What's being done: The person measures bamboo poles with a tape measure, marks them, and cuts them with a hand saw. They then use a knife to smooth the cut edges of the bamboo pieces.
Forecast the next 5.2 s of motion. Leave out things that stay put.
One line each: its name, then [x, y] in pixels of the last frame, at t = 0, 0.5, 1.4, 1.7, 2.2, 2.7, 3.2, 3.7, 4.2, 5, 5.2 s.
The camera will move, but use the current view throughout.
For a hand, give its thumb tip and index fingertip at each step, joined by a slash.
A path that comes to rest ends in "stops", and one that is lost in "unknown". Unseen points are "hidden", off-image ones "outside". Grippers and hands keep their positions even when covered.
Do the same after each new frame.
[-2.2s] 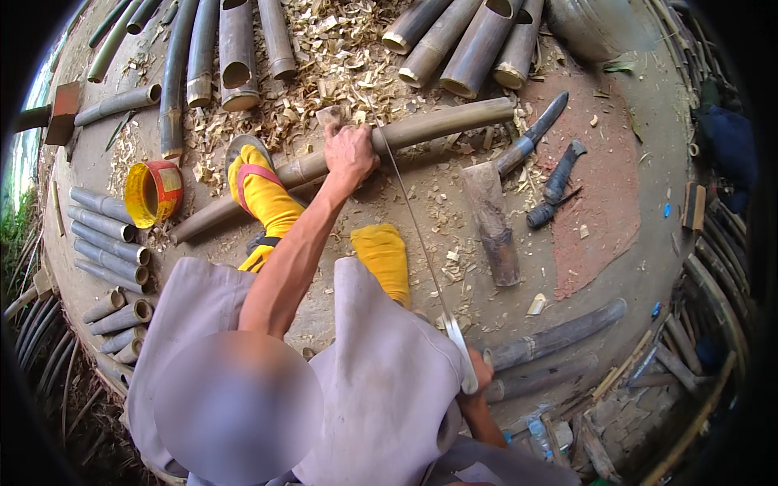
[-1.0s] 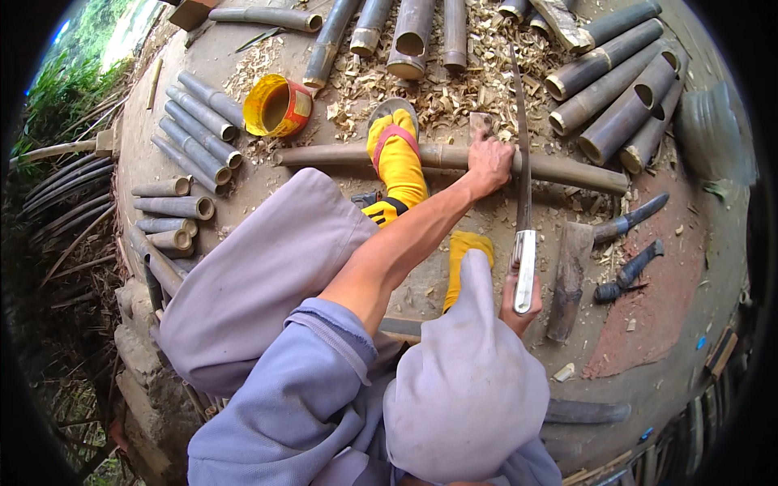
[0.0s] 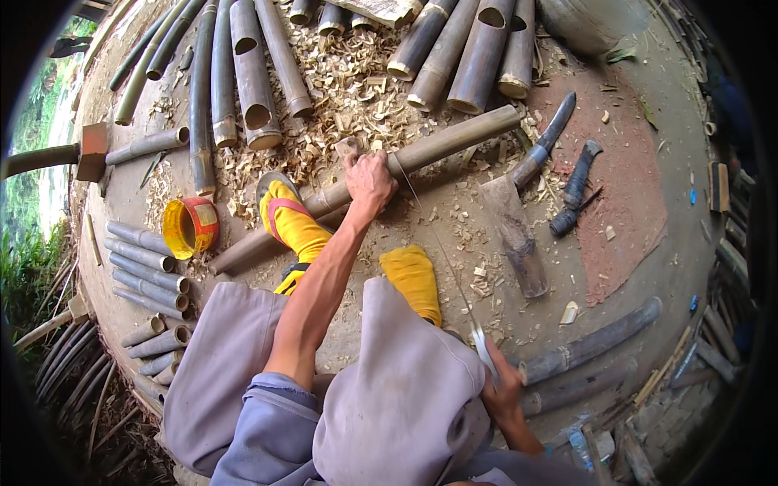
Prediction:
hand saw with white handle: [450, 270] [450, 266] [447, 269] [414, 191] [400, 177] [394, 176] [595, 242] [604, 283] [566, 249] stops
long brown bamboo pole: [367, 180] [367, 179] [363, 180] [369, 176] [366, 173] [360, 180] [299, 213] [308, 213] stops
short plain bamboo tube: hidden hidden hidden hidden hidden hidden [458, 130] [458, 130] [458, 130] [323, 47] [313, 65]
black and orange tape measure: [297, 268] [297, 268] [297, 268] [297, 268] [297, 268] [297, 268] [297, 268] [297, 268] [313, 271] [323, 264] [333, 247]
left hand: [389, 180]/[380, 164] [387, 179]/[377, 163] [385, 178]/[379, 162] [389, 175]/[384, 161] [392, 175]/[385, 159] [393, 176]/[385, 160] [391, 169]/[370, 136] [245, 230]/[247, 206] [323, 289]/[306, 260] [325, 255]/[322, 246] [346, 255]/[326, 223]
right hand: [477, 350]/[485, 325] [474, 348]/[482, 323] [478, 349]/[486, 328] [448, 260]/[452, 245] [445, 250]/[448, 237] [445, 245]/[449, 232] [567, 327]/[580, 316] [567, 319]/[582, 310] [508, 165]/[500, 129] [349, 100]/[358, 65] [345, 232]/[338, 210]

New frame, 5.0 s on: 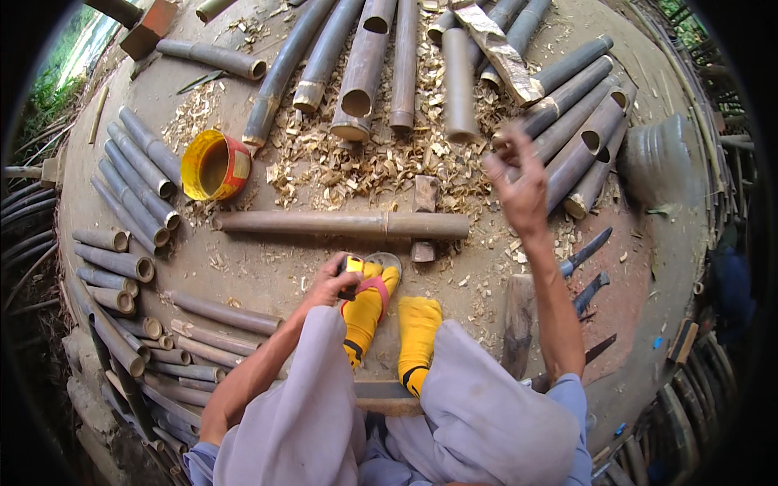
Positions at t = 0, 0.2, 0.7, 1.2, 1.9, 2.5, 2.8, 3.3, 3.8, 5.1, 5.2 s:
long brown bamboo pole: [342, 225] [342, 225] [342, 225] [342, 225] [342, 225] [342, 225] [342, 225] [342, 225] [342, 225] [365, 216] [372, 213]
short plain bamboo tube: [458, 83] [435, 90] stops
black and orange tape measure: [348, 279] [373, 272] [305, 245] [302, 226] [300, 223] [306, 224] [306, 225] [307, 226] [312, 218] [277, 281] [277, 281]
small curved knife with black handle: [590, 293] [590, 293] [590, 293] [590, 293] [590, 293] [381, 215] [366, 217] [367, 218] [429, 158] [581, 293] [581, 293]
left hand: [358, 275]/[355, 262] [385, 287]/[373, 244] [327, 248]/[308, 238] [311, 228]/[297, 209] [317, 228]/[302, 212] [320, 226]/[305, 209] [321, 225]/[306, 211] [322, 225]/[307, 210] [327, 219]/[310, 204] [333, 239]/[336, 205] [339, 240]/[342, 205]
right hand: [481, 161]/[499, 132] [399, 267]/[399, 242] [477, 241]/[477, 241] [493, 244]/[497, 241] [601, 278]/[613, 277] [391, 226]/[403, 218] [371, 227]/[382, 217] [372, 227]/[384, 216] [426, 177]/[437, 175] [565, 328]/[581, 321] [563, 338]/[579, 331]

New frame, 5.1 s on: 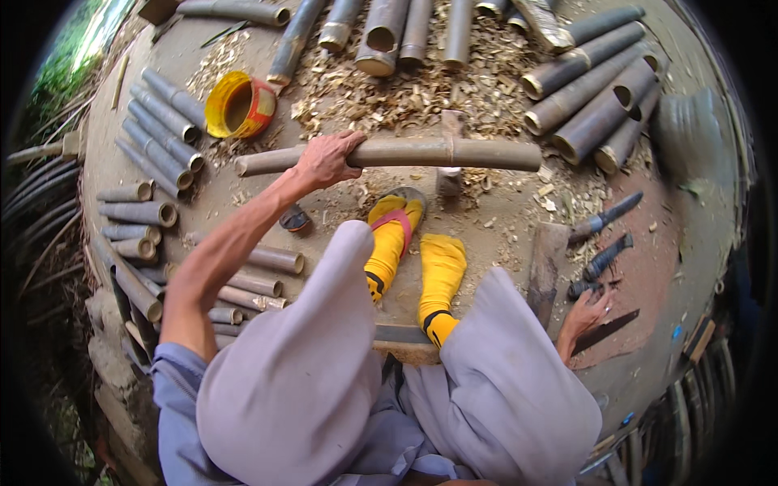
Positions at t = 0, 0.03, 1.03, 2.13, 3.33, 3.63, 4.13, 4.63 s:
hand saw with white handle: [598, 334] [598, 334] [577, 350] [519, 265] [517, 233] [501, 248] [538, 221] [537, 242]
long brown bamboo pole: [389, 152] [395, 149] [490, 159] [487, 162] [480, 155] stops
left hand: [355, 171]/[359, 138] [360, 172]/[365, 137] [481, 176]/[494, 147] [505, 170]/[490, 152] [479, 171]/[471, 147] [478, 161]/[469, 147] [478, 174]/[482, 137] [480, 178]/[478, 144]
right hand: [591, 289]/[607, 284] [588, 300]/[604, 294] [506, 364]/[523, 361] [479, 351]/[504, 337] [479, 331]/[500, 314] [469, 333]/[488, 317] [491, 317]/[515, 301] [494, 339]/[514, 323]

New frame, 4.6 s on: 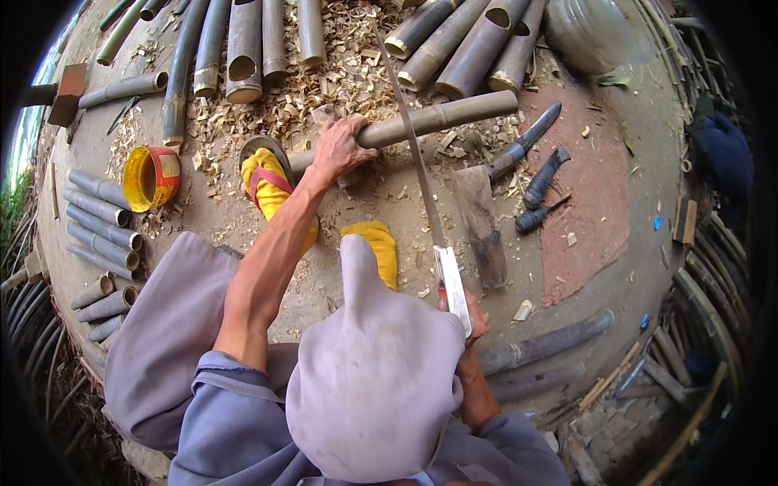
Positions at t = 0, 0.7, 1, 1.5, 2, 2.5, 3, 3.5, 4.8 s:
hand saw with white handle: [427, 194] [417, 226] [424, 232] [419, 228] [419, 229] [419, 221] [415, 212] [408, 197] [424, 247]
left hand: [377, 154]/[366, 124] [385, 136]/[373, 130] [387, 139]/[373, 131] [373, 147]/[368, 138] [374, 150]/[367, 139] [371, 149]/[367, 139] [374, 149]/[366, 142] [376, 150]/[372, 137] [372, 148]/[370, 144]
right hand: [444, 303]/[458, 280] [428, 317]/[447, 289] [434, 337]/[454, 312] [438, 333]/[450, 310] [449, 344]/[460, 322] [446, 355]/[452, 335] [435, 334]/[451, 311] [431, 310]/[446, 287] [440, 358]/[461, 332]

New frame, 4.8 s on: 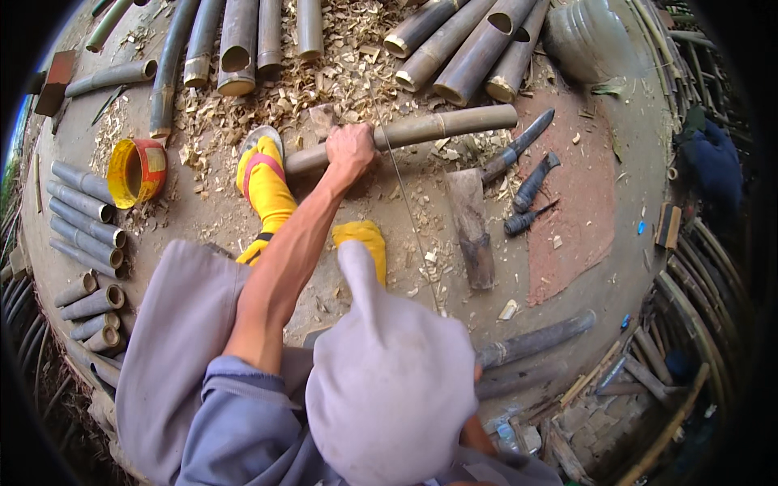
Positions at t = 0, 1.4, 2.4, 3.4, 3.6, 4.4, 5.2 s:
hand saw with white handle: [419, 249] [390, 141] [419, 264] [420, 255] [399, 175] [414, 209] [558, 236]
long brown bamboo pole: [377, 139] [379, 140] [379, 141] [379, 144] [378, 143] [377, 143] [320, 163]
right hand: [434, 359]/[454, 334] [401, 235]/[417, 201] [434, 361]/[443, 339] [439, 347]/[451, 323] [421, 266]/[431, 242] [438, 310]/[449, 288] [524, 294]/[537, 286]

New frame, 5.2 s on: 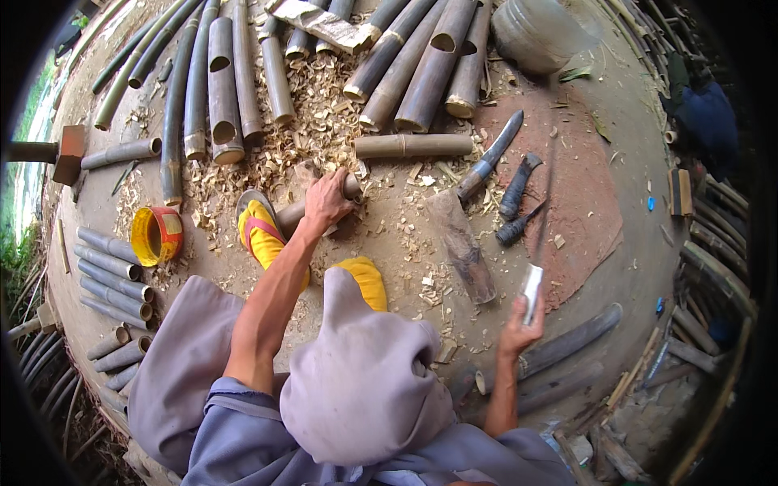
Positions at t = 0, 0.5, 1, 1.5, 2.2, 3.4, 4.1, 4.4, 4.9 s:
hand saw with white handle: [542, 231] [551, 262] [531, 212] stops
long brown bamboo pole: [298, 213] [189, 194] [212, 397] [284, 485] [216, 433] hidden hidden hidden hidden
short bamboo tube with a node: [413, 146] [413, 146] [413, 146] [413, 146] [413, 146] [413, 146] [425, 151] [430, 157] [275, 162]
large knife with blue-banded handle: [491, 158] [491, 158] [491, 158] [491, 158] [491, 158] [491, 158] [501, 162] [562, 163] [654, 115]
pale notched wooden plank: [316, 23] [316, 23] [316, 23] [316, 23] [316, 23] [310, 218] stops
left hand: [350, 201]/[344, 179] [239, 138]/[230, 118] [226, 353]/[205, 341] [264, 433]/[246, 427] [252, 335]/[238, 321] [250, 256]/[241, 228] [383, 170]/[395, 141] [403, 173]/[405, 145] [295, 177]/[281, 143]
right hand: [523, 299]/[536, 288] [524, 314]/[537, 306] [471, 186]/[474, 164] [412, 189]/[400, 170] [360, 61]/[370, 28] [360, 198]/[343, 165] [475, 178]/[491, 181] [516, 195]/[550, 186] [584, 153]/[606, 133]

